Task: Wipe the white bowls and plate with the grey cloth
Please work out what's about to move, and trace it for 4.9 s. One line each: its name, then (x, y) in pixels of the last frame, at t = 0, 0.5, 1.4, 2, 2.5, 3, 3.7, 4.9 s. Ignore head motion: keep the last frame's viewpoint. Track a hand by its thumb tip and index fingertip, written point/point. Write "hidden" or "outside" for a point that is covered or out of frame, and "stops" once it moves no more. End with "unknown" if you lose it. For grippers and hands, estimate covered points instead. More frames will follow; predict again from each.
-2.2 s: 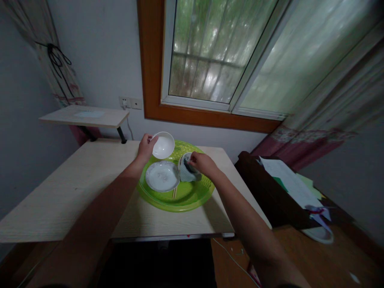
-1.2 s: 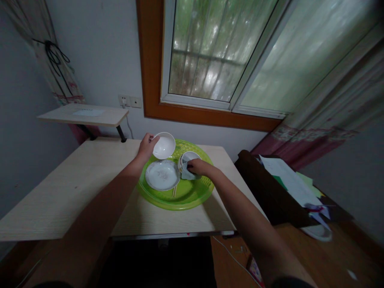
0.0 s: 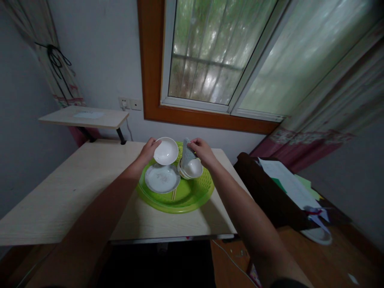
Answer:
grey cloth: (187, 154) (167, 150) (160, 158) (164, 156) (166, 151) (162, 153) stops
right hand: (188, 144)/(190, 145) (161, 159)/(162, 161) (154, 173)/(155, 157) (157, 167)/(166, 161) (154, 173)/(160, 154) (156, 169)/(164, 161) (156, 170)/(161, 158) (159, 169)/(160, 159)

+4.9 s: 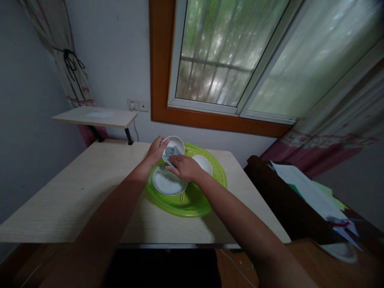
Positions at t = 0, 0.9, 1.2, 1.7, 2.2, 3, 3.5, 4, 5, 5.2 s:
grey cloth: (171, 154) (173, 150) (177, 148) (170, 159) (173, 156) (170, 158) (175, 151) (172, 160) (170, 159) (168, 159)
right hand: (167, 169)/(168, 160) (163, 176)/(166, 156) (164, 172)/(173, 154) (163, 172)/(167, 170) (167, 172)/(173, 163) (163, 175)/(164, 160) (163, 175)/(168, 156) (164, 174)/(171, 170) (165, 175)/(168, 166) (165, 173)/(169, 169)

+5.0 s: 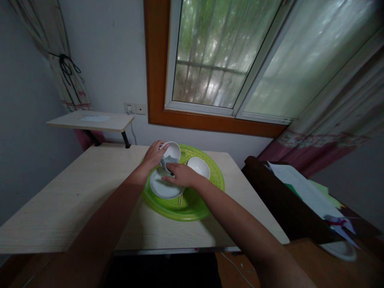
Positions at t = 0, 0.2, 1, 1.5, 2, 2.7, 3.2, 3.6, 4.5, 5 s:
grey cloth: (167, 162) (166, 162) (166, 161) (173, 155) (166, 161) (173, 156) (167, 160) (172, 154) (169, 156) (167, 160)
left hand: (167, 146)/(166, 146) (166, 145)/(166, 145) (165, 144)/(166, 146) (166, 144)/(166, 146) (165, 144)/(166, 143) (163, 144)/(162, 144) (162, 143)/(160, 138) (162, 144)/(162, 141) stops
right hand: (163, 179)/(166, 169) (162, 176)/(166, 173) (163, 177)/(166, 172) (174, 169)/(172, 159) (164, 177)/(165, 170) (176, 162)/(174, 162) (161, 178)/(164, 164) (169, 164)/(170, 162) (167, 166)/(167, 161) (163, 174)/(163, 163)

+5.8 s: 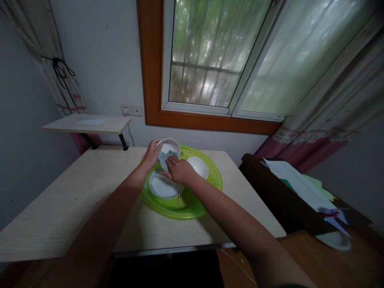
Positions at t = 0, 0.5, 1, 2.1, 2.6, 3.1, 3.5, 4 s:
grey cloth: (166, 158) (165, 161) (173, 161) (170, 154) (167, 160) (172, 156) (167, 161) (165, 161)
left hand: (161, 145)/(161, 143) (160, 144)/(161, 143) (167, 150)/(169, 149) unknown
right hand: (162, 173)/(166, 161) (164, 174)/(163, 163) (176, 164)/(174, 164) (160, 174)/(164, 158) (160, 175)/(164, 166) (162, 173)/(169, 155) (160, 176)/(171, 171) (161, 175)/(164, 161)

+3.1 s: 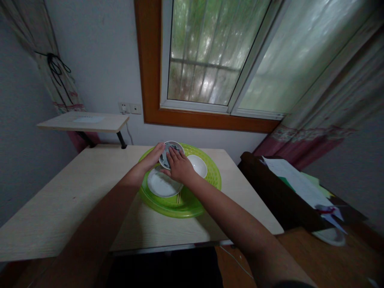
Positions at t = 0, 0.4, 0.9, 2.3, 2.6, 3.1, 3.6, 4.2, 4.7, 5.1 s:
grey cloth: (170, 154) (165, 160) (164, 159) (164, 161) (165, 160) (165, 158) (168, 155) (163, 159) stops
left hand: (165, 147)/(167, 147) (164, 145)/(166, 146) (163, 145)/(165, 146) (164, 144)/(166, 146) (166, 145)/(168, 147) (165, 144)/(166, 147) (166, 145)/(168, 146) (163, 143)/(166, 141) (163, 144)/(166, 142) (161, 142)/(162, 140)
right hand: (161, 171)/(168, 153) (159, 175)/(169, 169) (159, 173)/(162, 159) (161, 174)/(167, 167) (164, 174)/(166, 165) (161, 175)/(161, 164) (160, 171)/(170, 160) (159, 172)/(159, 165) (161, 173)/(164, 165) (160, 170)/(160, 168)

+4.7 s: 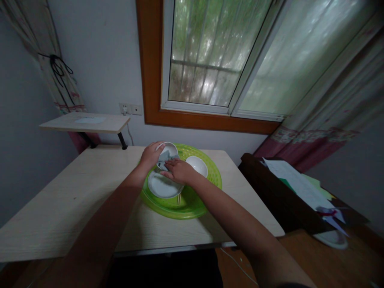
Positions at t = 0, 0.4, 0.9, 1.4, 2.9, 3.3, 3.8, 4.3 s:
right hand: (162, 174)/(164, 166) (161, 171)/(161, 169) (161, 175)/(163, 166) (163, 169)/(162, 170) (159, 174)/(160, 170) (170, 170)/(170, 165) (173, 166)/(171, 164) (162, 180)/(158, 164)

